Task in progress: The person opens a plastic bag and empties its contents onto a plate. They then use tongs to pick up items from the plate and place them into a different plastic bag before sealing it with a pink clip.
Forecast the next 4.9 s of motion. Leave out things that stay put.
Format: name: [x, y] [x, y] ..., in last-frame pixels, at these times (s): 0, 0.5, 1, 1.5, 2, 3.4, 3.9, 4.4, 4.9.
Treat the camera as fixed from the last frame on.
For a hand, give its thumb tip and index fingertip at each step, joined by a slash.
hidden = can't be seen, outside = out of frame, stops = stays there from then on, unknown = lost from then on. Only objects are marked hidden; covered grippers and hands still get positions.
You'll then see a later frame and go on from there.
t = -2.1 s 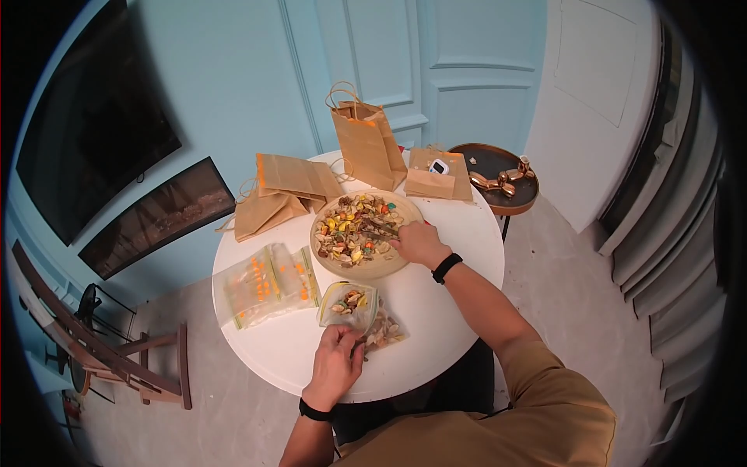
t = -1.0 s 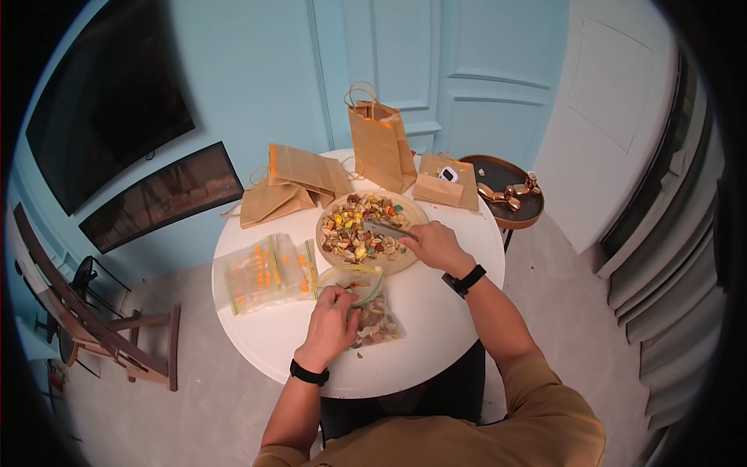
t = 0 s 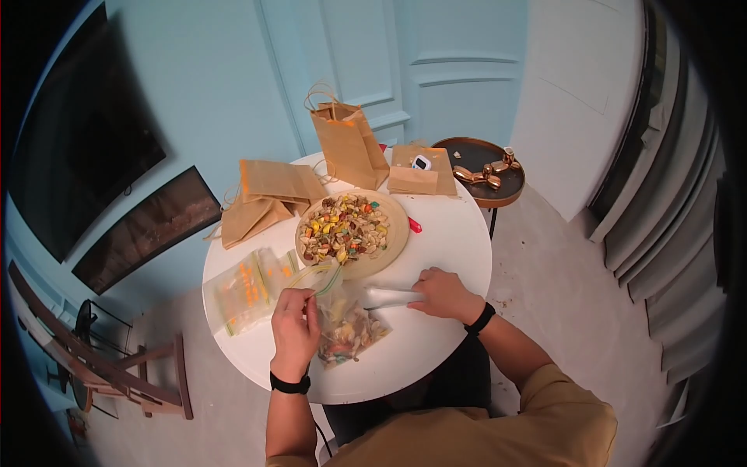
clear zip bag filled with mixed dried pieces: [340, 318] [339, 326] [339, 338] [332, 326] [332, 326] [332, 326] [332, 326] [333, 331] [330, 294]
pink sealing clip: [414, 225] [416, 224] [437, 225] [395, 317] [368, 354] [369, 368] [407, 373] [393, 271] [374, 234]
left hand: [311, 302]/[312, 296] [325, 348]/[328, 342] [326, 356]/[318, 334] [328, 342]/[308, 306] [373, 369]/[373, 360] [325, 351]/[331, 344] [347, 361]/[342, 351] [291, 312]/[285, 308] [294, 261]/[290, 260]
right hand: [413, 308]/[420, 295] [418, 233]/[426, 224] [445, 234]/[450, 236] [404, 328]/[403, 329] [385, 359]/[390, 364] [434, 391]/[400, 356] [391, 371]/[384, 368] [374, 266]/[366, 269] [356, 243]/[353, 241]

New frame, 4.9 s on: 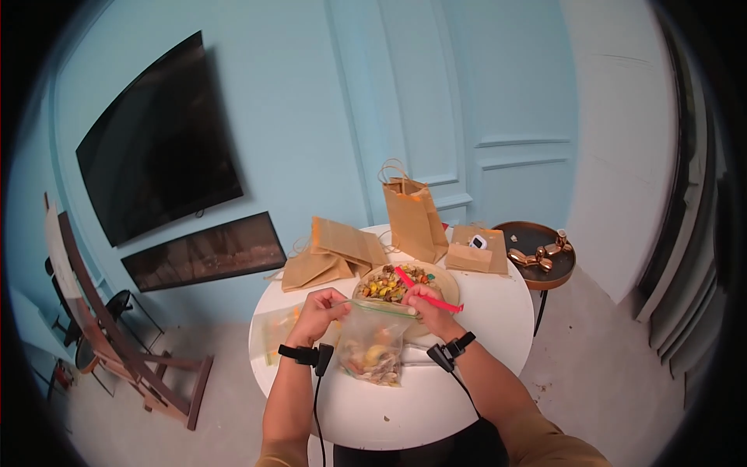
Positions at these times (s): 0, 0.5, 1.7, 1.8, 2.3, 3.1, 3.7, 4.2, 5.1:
pink sealing clip: [425, 294] [427, 299] [423, 293] [421, 295] [414, 288] [407, 298] [398, 296] [394, 311] [402, 311]
right hand: [407, 302]/[405, 299] [405, 309]/[410, 305] [432, 288]/[414, 306] [432, 284]/[415, 309] [420, 286]/[410, 307] [415, 293]/[411, 315] [408, 302]/[407, 298] [402, 318]/[400, 307] [403, 319]/[401, 303]

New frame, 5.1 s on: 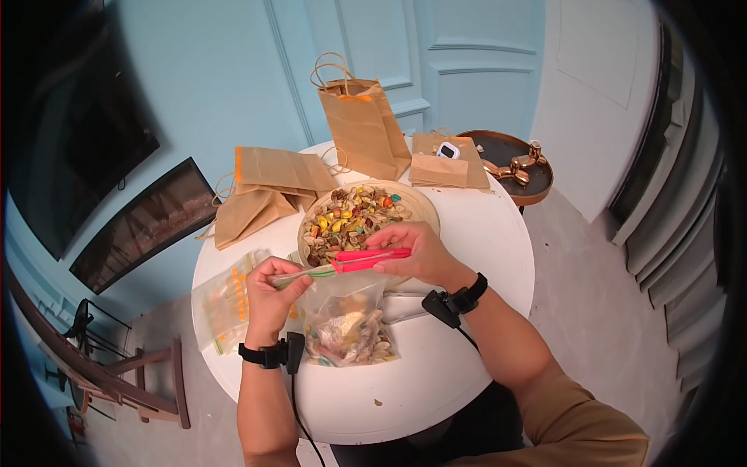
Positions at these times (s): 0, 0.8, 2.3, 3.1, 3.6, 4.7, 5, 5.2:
pink sealing clip: [371, 258] [363, 267] [361, 269] [359, 274] [357, 284] [353, 283] [346, 285] [347, 286]
left hand: [309, 278]/[298, 274] [310, 277]/[298, 276] [309, 277]/[300, 278] [317, 286]/[305, 280] [339, 301]/[335, 280] [332, 290]/[333, 285] [338, 293]/[333, 286] [339, 300]/[332, 287]
right hand: [375, 271]/[368, 246] [367, 281]/[359, 259] [364, 281]/[364, 262] [360, 285]/[366, 270] [357, 296]/[363, 280] [359, 293]/[352, 271] [356, 294]/[356, 277] [356, 294]/[358, 280]

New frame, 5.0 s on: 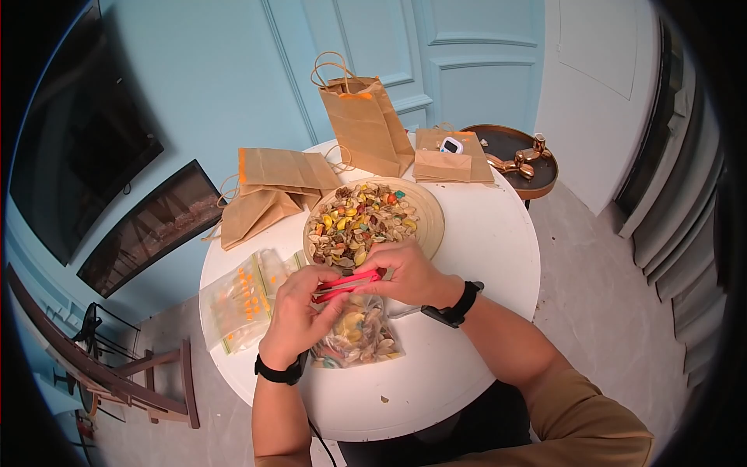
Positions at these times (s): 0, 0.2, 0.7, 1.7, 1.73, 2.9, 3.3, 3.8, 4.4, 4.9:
clear zip bag filled with mixed dried pieces: [355, 328] [354, 328] [354, 333] [356, 334] [356, 334] [358, 325] [353, 321] [347, 320] [363, 298] [364, 302]
pink sealing clip: [349, 284] [350, 285] [355, 292] [359, 288] [359, 288] [365, 271] [351, 246] [305, 278] [269, 275] [269, 269]
left hand: [341, 292]/[337, 285] [342, 299]/[336, 286] [342, 305]/[340, 294] [340, 301]/[336, 293] [340, 301]/[336, 293] [321, 292]/[322, 279] [332, 291]/[327, 275] [303, 269]/[312, 270] [263, 260]/[281, 253] [268, 255]/[272, 253]
right hand: [360, 292]/[360, 275] [360, 293]/[362, 279] [357, 303]/[370, 292] [361, 296]/[370, 291] [360, 296]/[371, 291] [370, 276]/[374, 267] [375, 247]/[374, 249] [359, 266]/[363, 234] [390, 246]/[388, 239] [389, 249]/[383, 241]

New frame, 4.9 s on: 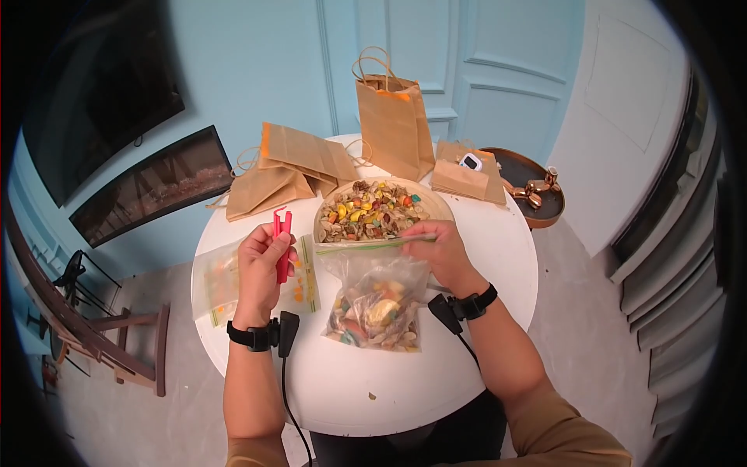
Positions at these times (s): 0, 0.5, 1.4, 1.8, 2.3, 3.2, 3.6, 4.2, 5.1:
clear zip bag filled with mixed dried pieces: [373, 295] [375, 296] [379, 296] [378, 298] [378, 301] [378, 310] [378, 312] [377, 309] [377, 315]
pink sealing clip: [282, 246] [297, 257] [325, 254] [334, 259] [344, 262] [353, 274] [353, 274] [345, 267] [350, 277]
left hand: [284, 231]/[288, 230] [304, 242]/[294, 242] [336, 278]/[317, 251] [342, 282]/[328, 258] [346, 284]/[344, 258] [356, 295]/[359, 273] [357, 293]/[355, 269] [353, 287]/[349, 259] [353, 288]/[353, 272]
right hand: [405, 248]/[400, 239] [407, 247]/[402, 240] [400, 246]/[397, 236] [394, 249]/[391, 240] [391, 253]/[391, 244] [385, 267]/[390, 258] [389, 269]/[388, 257] [394, 263]/[392, 252] [382, 278]/[390, 259]

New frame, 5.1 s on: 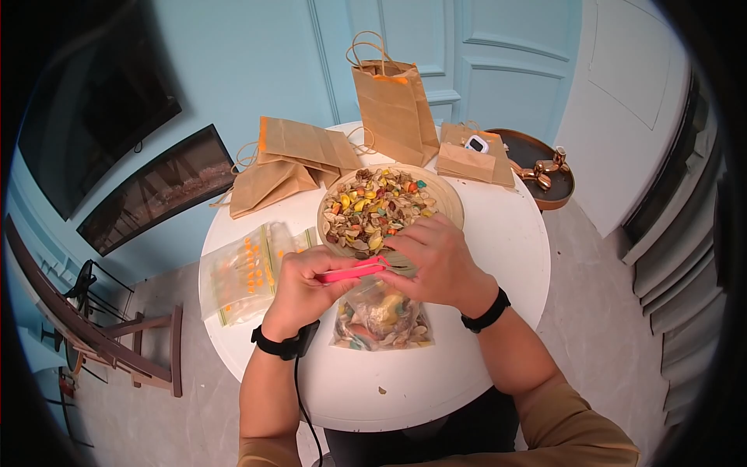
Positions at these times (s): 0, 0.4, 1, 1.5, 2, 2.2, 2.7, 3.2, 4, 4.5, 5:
pink sealing clip: [353, 271] [355, 274] [360, 274] [361, 268] [361, 267] [360, 269] [340, 253] [322, 234] [337, 252] [300, 227] [362, 282]
left hand: [357, 282]/[356, 266] [362, 284]/[362, 266] [362, 281]/[362, 269] [355, 276]/[359, 262] [360, 273]/[358, 261] [360, 277]/[356, 267] [341, 267]/[337, 247] [320, 251]/[316, 236] [341, 263]/[337, 240] [305, 234]/[298, 217] [369, 289]/[366, 275]
right hand: [386, 270]/[393, 250] [381, 283]/[385, 268] [383, 282]/[392, 269] [385, 275]/[396, 264] [384, 275]/[392, 262] [381, 277]/[387, 265] [400, 261]/[404, 249] [405, 246]/[408, 245] [404, 251]/[405, 248] [406, 249]/[405, 238] [384, 285]/[375, 265]

